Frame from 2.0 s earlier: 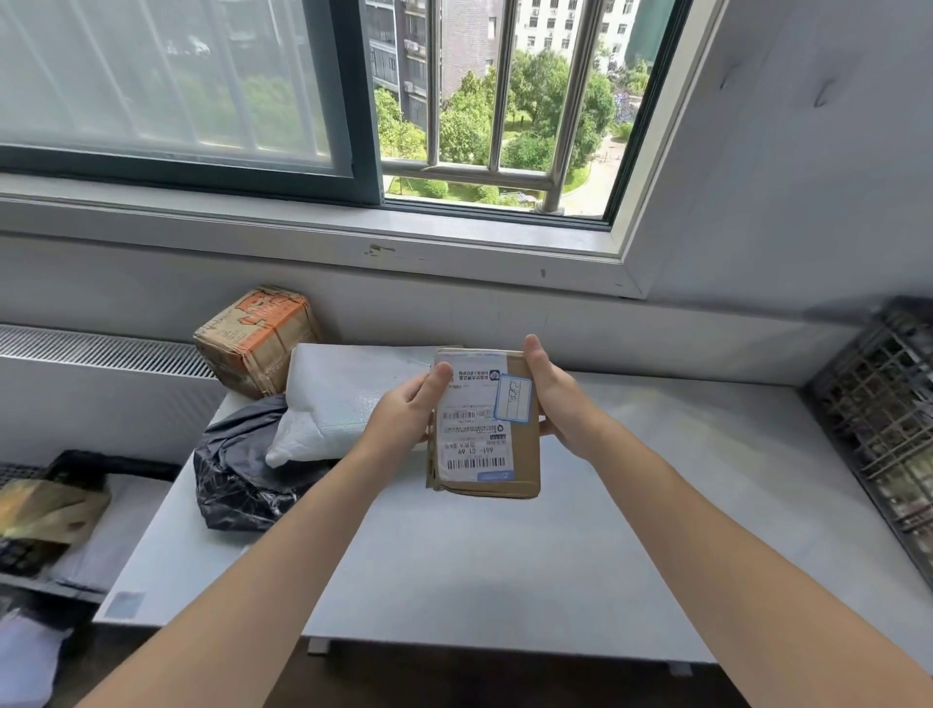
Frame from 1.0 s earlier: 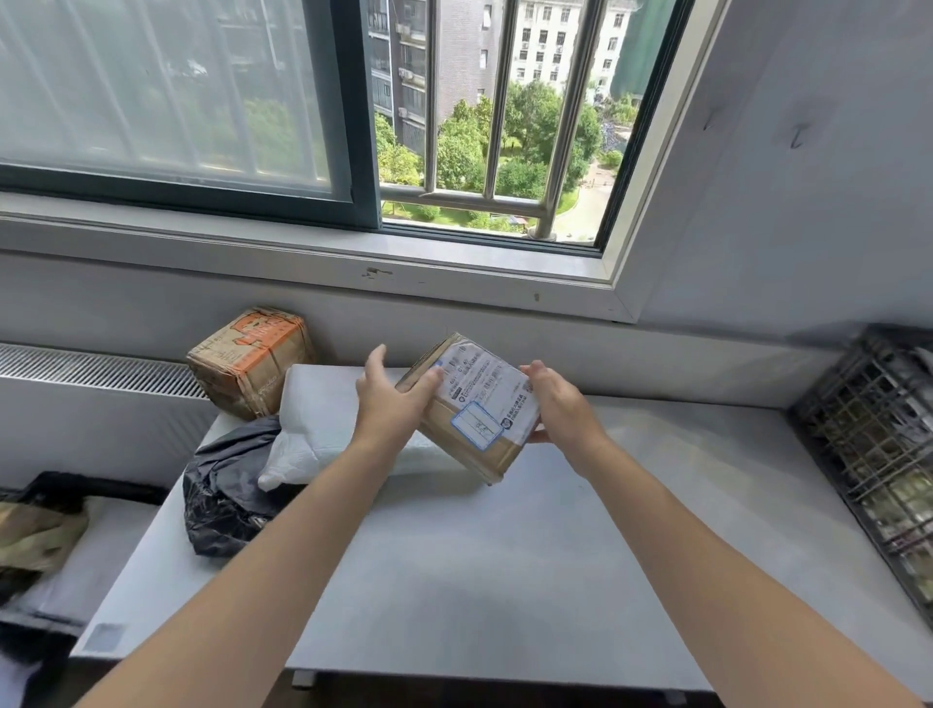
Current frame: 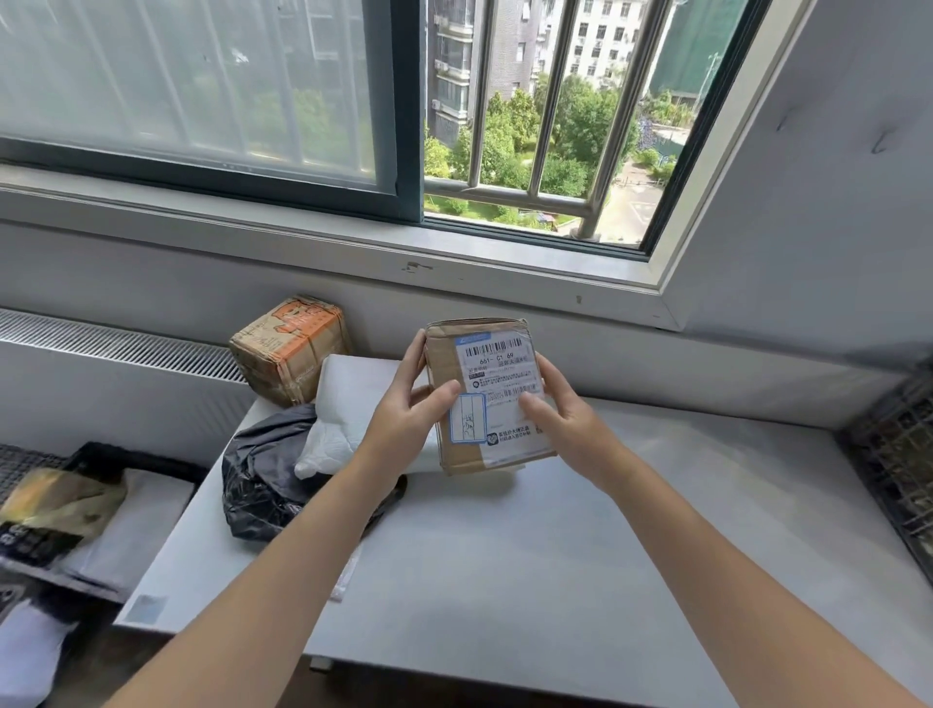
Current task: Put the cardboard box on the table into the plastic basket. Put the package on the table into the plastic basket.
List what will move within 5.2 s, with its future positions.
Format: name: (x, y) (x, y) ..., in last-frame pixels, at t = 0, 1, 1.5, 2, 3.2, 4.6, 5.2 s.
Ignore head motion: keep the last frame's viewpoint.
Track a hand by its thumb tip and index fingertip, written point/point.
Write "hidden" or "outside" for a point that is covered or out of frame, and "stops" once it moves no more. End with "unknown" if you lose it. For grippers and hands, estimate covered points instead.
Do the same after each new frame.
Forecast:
small cardboard box with white label: (490, 396) (635, 449) outside outside outside outside outside
left hand: (456, 387)/(430, 332) (616, 456)/(598, 374) outside outside outside outside outside
right hand: (518, 396)/(512, 350) (669, 461)/(679, 404) outside outside outside outside outside

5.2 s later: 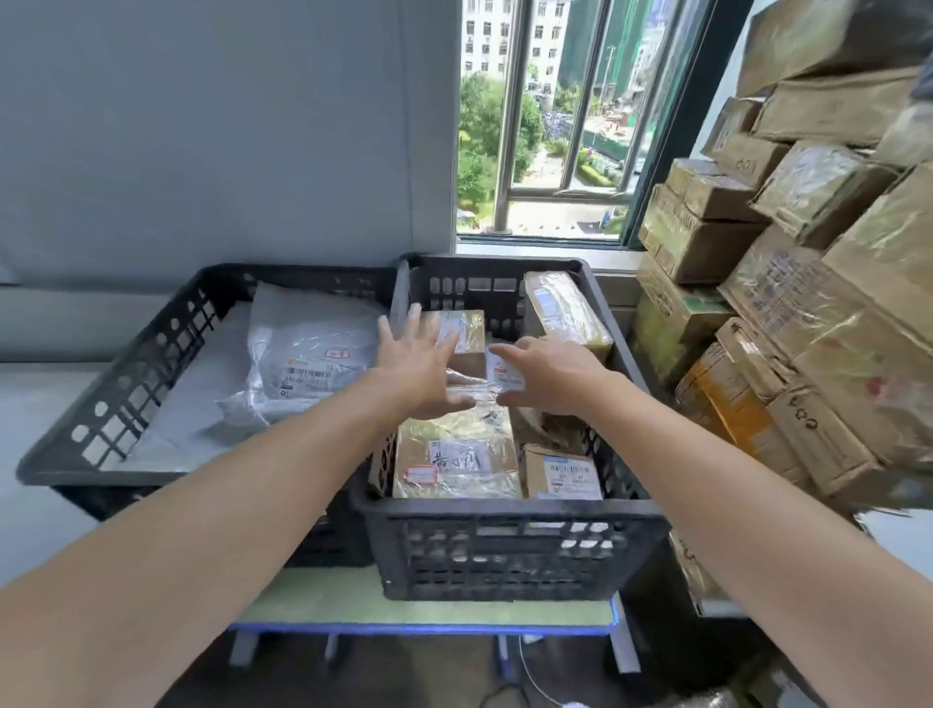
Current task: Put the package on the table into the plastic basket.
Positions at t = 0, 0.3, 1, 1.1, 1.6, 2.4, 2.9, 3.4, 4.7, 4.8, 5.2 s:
left hand: (478, 397)/(454, 321) (322, 374)/(286, 287) outside outside outside outside outside outside outside outside outside
right hand: (492, 398)/(488, 340) (362, 366)/(370, 285) outside outside outside outside outside outside outside outside outside

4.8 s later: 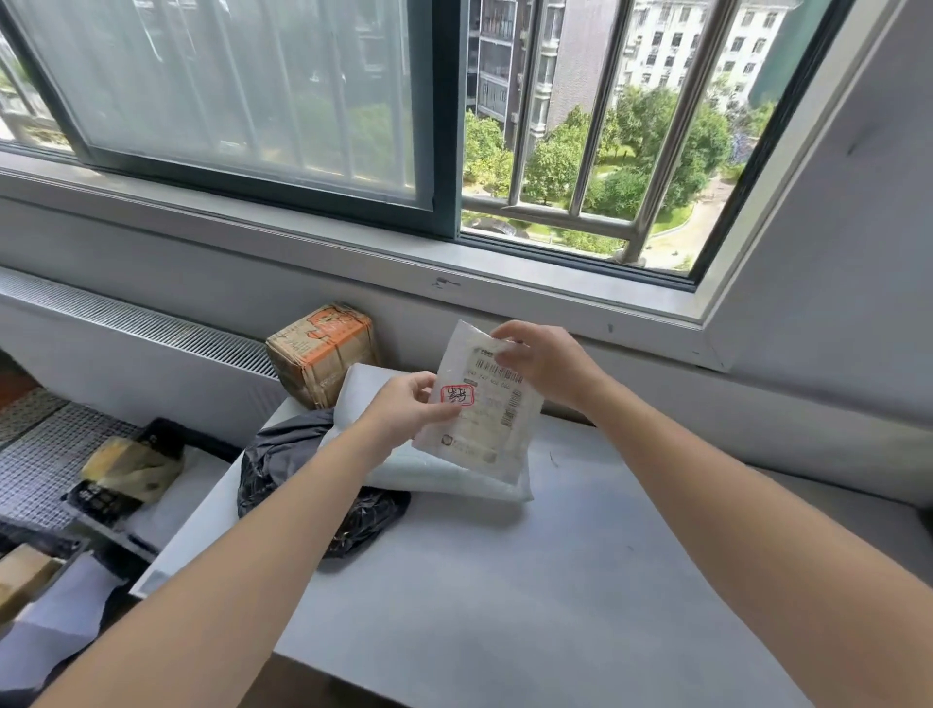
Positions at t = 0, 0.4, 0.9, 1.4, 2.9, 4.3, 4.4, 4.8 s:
small flat white packet with red stamp: (484, 401) (498, 322) (540, 273) (555, 270) outside outside outside outside
left hand: (461, 408)/(459, 391) (479, 344)/(476, 329) (519, 295)/(509, 280) (521, 286)/(494, 249) outside outside outside outside
right hand: (497, 353)/(490, 340) (525, 300)/(551, 272) (578, 261)/(590, 242) (600, 257)/(607, 235) outside outside outside outside

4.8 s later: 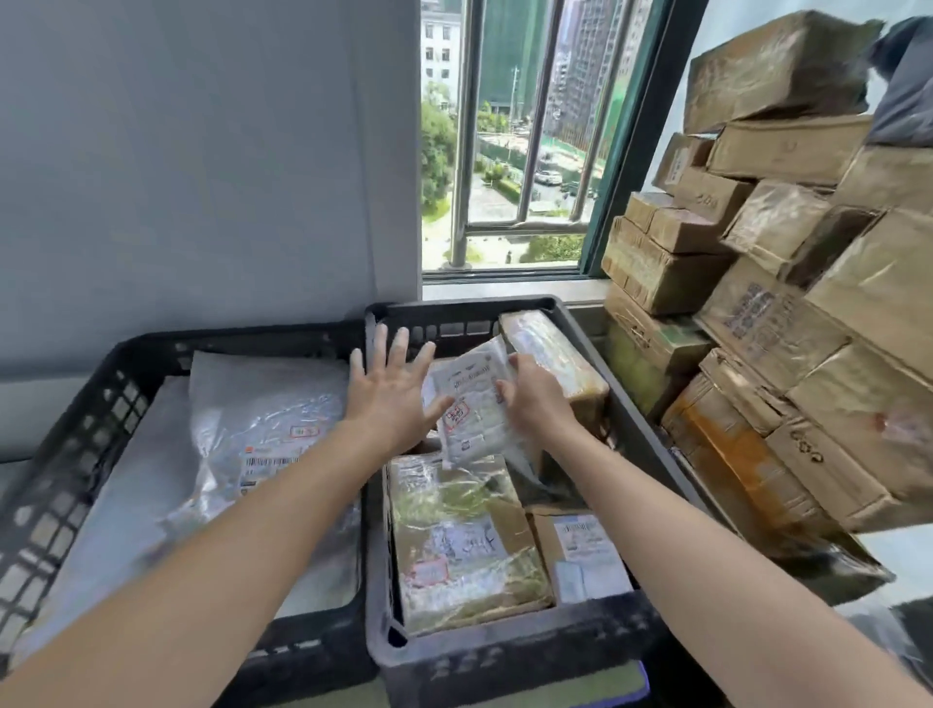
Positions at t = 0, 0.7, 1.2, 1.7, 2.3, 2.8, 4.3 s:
small flat white packet with red stamp: (474, 403) hidden hidden (501, 436) hidden hidden hidden
left hand: (452, 390)/(427, 336) (437, 386)/(412, 335) (429, 384)/(402, 332) (415, 378)/(370, 318) outside unknown
right hand: (501, 379)/(506, 365) (435, 391)/(450, 373) (421, 399)/(435, 373) (430, 378)/(437, 325) outside outside outside

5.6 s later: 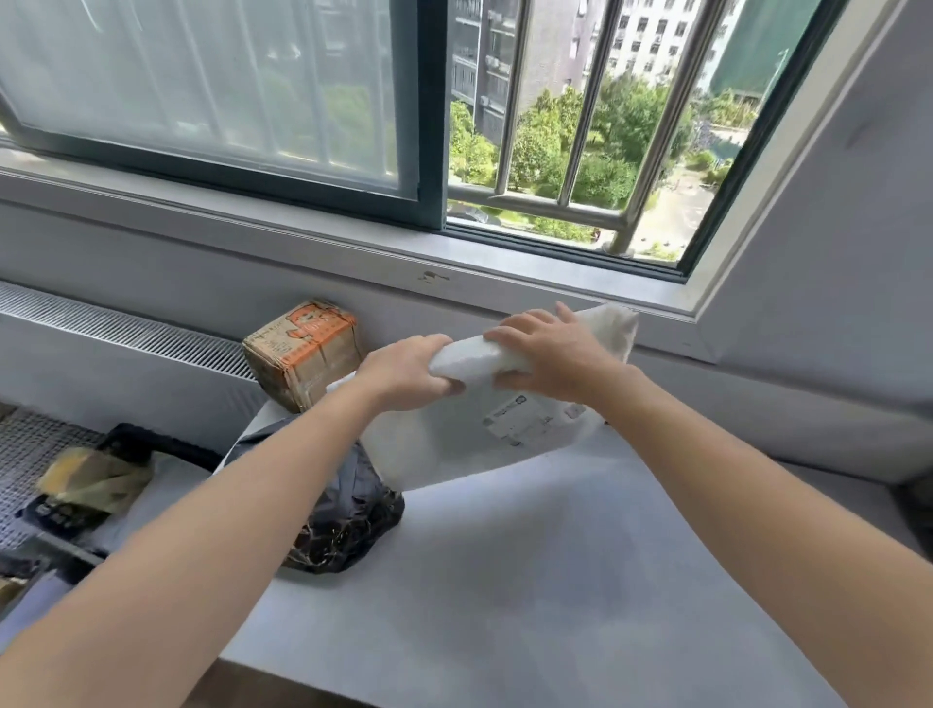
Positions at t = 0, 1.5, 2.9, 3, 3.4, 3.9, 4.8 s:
large white bubble-wrap package: (481, 406) (557, 411) (564, 394) (564, 392) (559, 406) (671, 440) outside
left hand: (462, 382)/(456, 359) (501, 355)/(461, 297) (476, 301)/(475, 315) (474, 300)/(473, 313) (472, 299)/(475, 313) (600, 354)/(556, 290) outside
right hand: (491, 380)/(484, 333) (588, 339)/(579, 308) (566, 306)/(589, 261) (564, 305)/(587, 261) (565, 306)/(580, 275) (753, 356)/(770, 362) outside

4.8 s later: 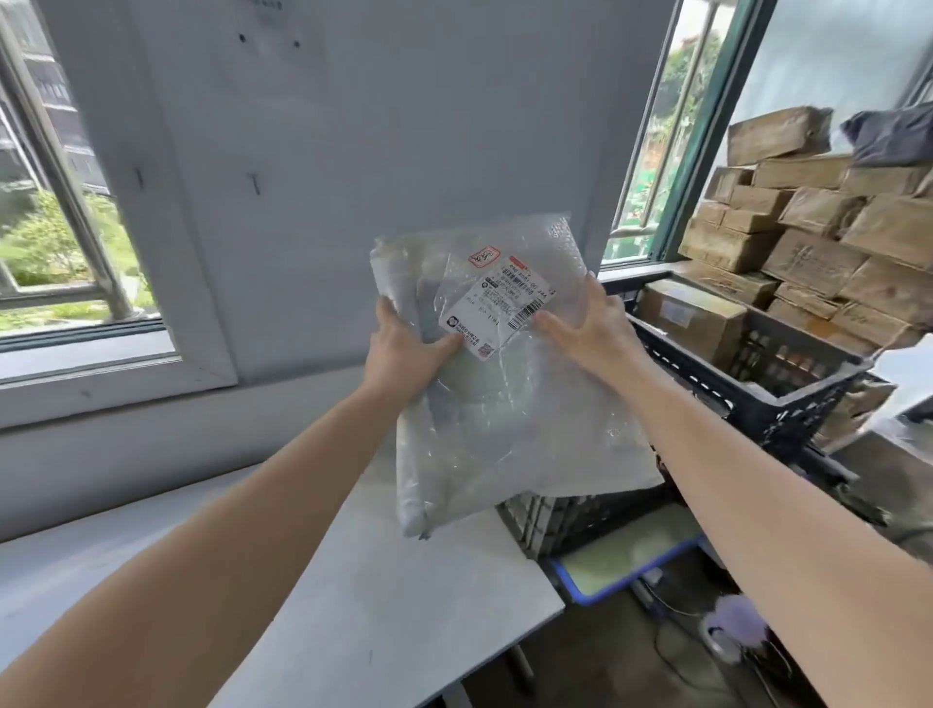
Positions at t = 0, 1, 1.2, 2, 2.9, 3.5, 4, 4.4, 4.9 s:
large white bubble-wrap package: (507, 372) (545, 425) (534, 426) (530, 430) (509, 379) (509, 379) hidden hidden hidden
left hand: (461, 330)/(394, 297) (578, 396)/(521, 366) (577, 398)/(523, 357) (584, 422)/(534, 375) (492, 401)/(439, 349) outside outside outside outside
right hand: (532, 312)/(582, 273) (580, 363)/(588, 361) (572, 365)/(563, 339) (569, 391)/(562, 354) (497, 383)/(477, 330) outside outside outside outside

